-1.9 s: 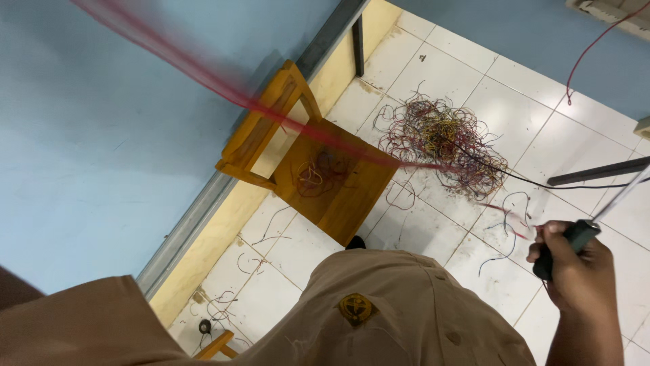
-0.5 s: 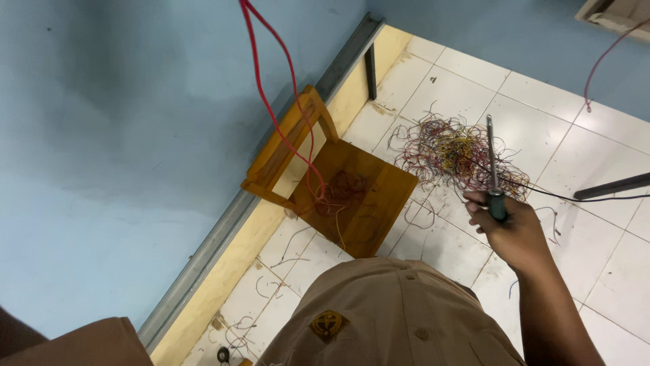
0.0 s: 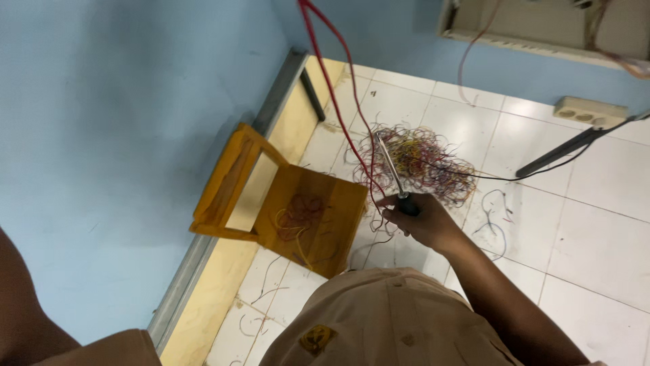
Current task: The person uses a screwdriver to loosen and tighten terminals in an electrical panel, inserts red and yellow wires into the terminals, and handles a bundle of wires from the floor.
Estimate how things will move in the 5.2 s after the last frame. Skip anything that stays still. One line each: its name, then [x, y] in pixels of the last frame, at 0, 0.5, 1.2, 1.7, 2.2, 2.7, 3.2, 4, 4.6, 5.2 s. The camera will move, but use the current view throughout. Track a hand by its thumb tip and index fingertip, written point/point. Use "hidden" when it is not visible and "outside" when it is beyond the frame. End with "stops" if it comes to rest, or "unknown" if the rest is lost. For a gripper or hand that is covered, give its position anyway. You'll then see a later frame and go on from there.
green-handled screwdriver: [398, 185] [622, 178] outside outside outside outside outside outside outside outside
pair of red wires: [347, 112] [385, 64] [607, 148] [626, 72] [590, 89] [599, 132] outside outside outside outside
right hand: [386, 214]/[387, 209] [575, 193]/[578, 192] outside [631, 92]/[642, 92] outside outside outside outside outside outside

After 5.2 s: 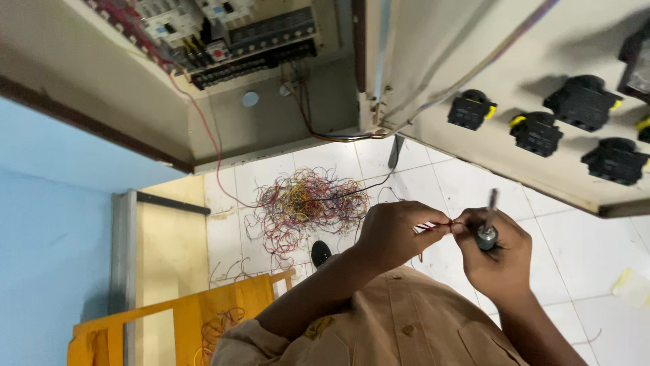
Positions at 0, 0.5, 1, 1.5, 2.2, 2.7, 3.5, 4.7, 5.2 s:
green-handled screwdriver: [489, 230] [491, 208] [487, 226] [476, 243] [457, 235] [474, 231] [612, 261] [538, 227] [412, 170]
pair of red wires: [429, 232] [419, 235] [418, 254] [413, 256] [415, 240] [415, 260] [388, 227] [439, 233] [345, 231]
left hand: [448, 226]/[446, 224] [432, 219]/[431, 215] [439, 241]/[440, 230] [430, 236]/[429, 228] [427, 242]/[429, 233] [426, 248]/[428, 237] [184, 185]/[195, 172] [438, 246]/[439, 223] [359, 211]/[358, 200]
right hand: [458, 223]/[457, 227] [454, 214]/[446, 205] [451, 231]/[445, 229] [442, 241]/[442, 227] [429, 244]/[434, 239] [437, 241]/[437, 234] [581, 238]/[583, 242] [485, 226]/[482, 221] [379, 186]/[375, 188]

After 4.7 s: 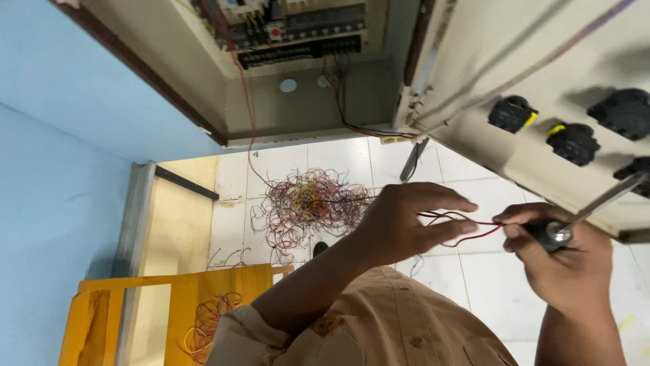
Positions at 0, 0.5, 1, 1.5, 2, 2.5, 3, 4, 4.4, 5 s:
green-handled screwdriver: [564, 229] [450, 160] [364, 128] [306, 61] [256, 42] [253, 27] [256, 32] [251, 30] [239, 13] [214, 8]
pair of red wires: [467, 224] [377, 210] [309, 201] [92, 26] [145, 50] outside [202, 16] [230, 19] [233, 28] [270, 3]
left hand: [470, 229]/[471, 210] [396, 190]/[397, 180] [310, 139]/[313, 134] outside outside outside outside outside outside outside
right hand: [510, 224]/[508, 219] [414, 173]/[411, 173] [350, 158]/[343, 140] [316, 124]/[322, 80] [271, 96]/[272, 62] [266, 78]/[267, 44] [272, 77]/[274, 60] [268, 67]/[275, 50] [256, 68]/[280, 27] [243, 84]/[243, 54]

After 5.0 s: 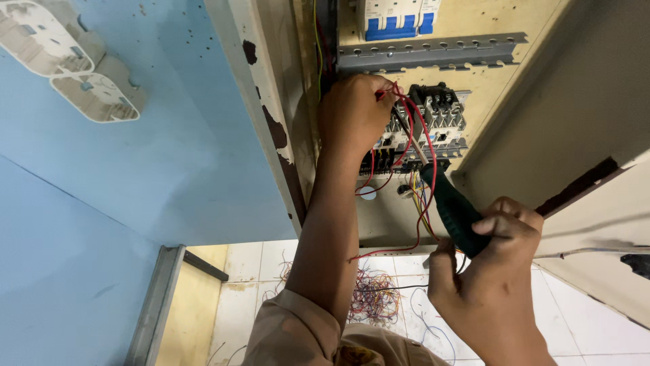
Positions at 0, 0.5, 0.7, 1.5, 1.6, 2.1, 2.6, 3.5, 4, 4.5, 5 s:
pair of red wires: [431, 153] [425, 159] [420, 153] [404, 166] [402, 170] [402, 171] [406, 164] [405, 163] [406, 166] [409, 166] [412, 167]
left hand: [391, 93]/[394, 97] [396, 94]/[392, 93] [399, 95]/[391, 107] [367, 114]/[396, 94] [363, 114]/[395, 94] [364, 112]/[397, 94] [363, 116]/[397, 93] [362, 118]/[396, 93] [362, 119]/[396, 94] [365, 118]/[396, 94] [368, 116]/[396, 95]
right hand: [453, 244]/[483, 228] [445, 239]/[477, 225] [472, 221]/[464, 203] [455, 224]/[508, 217] [444, 236]/[493, 217] [441, 237]/[490, 223] [446, 234]/[500, 233] [435, 229]/[505, 223] [455, 220]/[522, 220] [442, 215]/[509, 215] [459, 207]/[499, 231]

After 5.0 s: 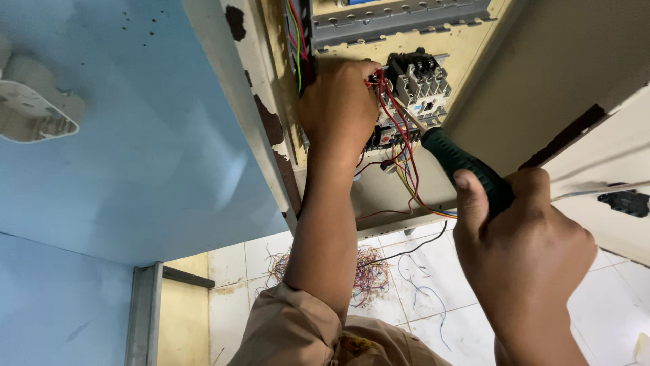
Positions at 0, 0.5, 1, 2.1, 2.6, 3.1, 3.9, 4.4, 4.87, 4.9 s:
green-handled screwdriver: [437, 141] [433, 144] [429, 137] [445, 144] [565, 212] [545, 204] [502, 163] [518, 224] [448, 284] [452, 286]
pair of red wires: [406, 142] [400, 146] [397, 136] [401, 147] [404, 192] [355, 231] [460, 220] [365, 281] [392, 215] [389, 215]
left hand: [353, 94]/[380, 67] [349, 103]/[378, 66] [355, 101]/[378, 67] [363, 97]/[364, 57] [304, 320]/[319, 315] outside [393, 287]/[375, 234] outside outside outside
right hand: [467, 177]/[511, 195] [446, 201]/[475, 164] [434, 173]/[481, 188] [466, 189]/[504, 175] outside [607, 197]/[575, 186] [579, 210]/[595, 183] [479, 225]/[503, 209] [423, 241]/[427, 232] [429, 244]/[431, 234]

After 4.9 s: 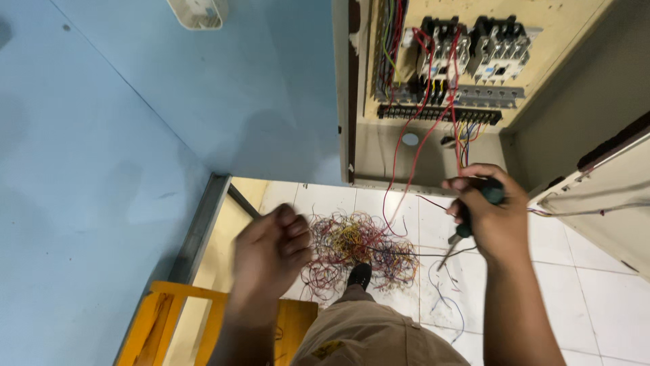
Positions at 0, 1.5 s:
green-handled screwdriver: [464, 227] [531, 251]
pair of red wires: [427, 137] [458, 135]
left hand: [284, 218]/[283, 226] [389, 206]/[412, 213]
right hand: [457, 184]/[462, 176] [500, 241]/[495, 233]

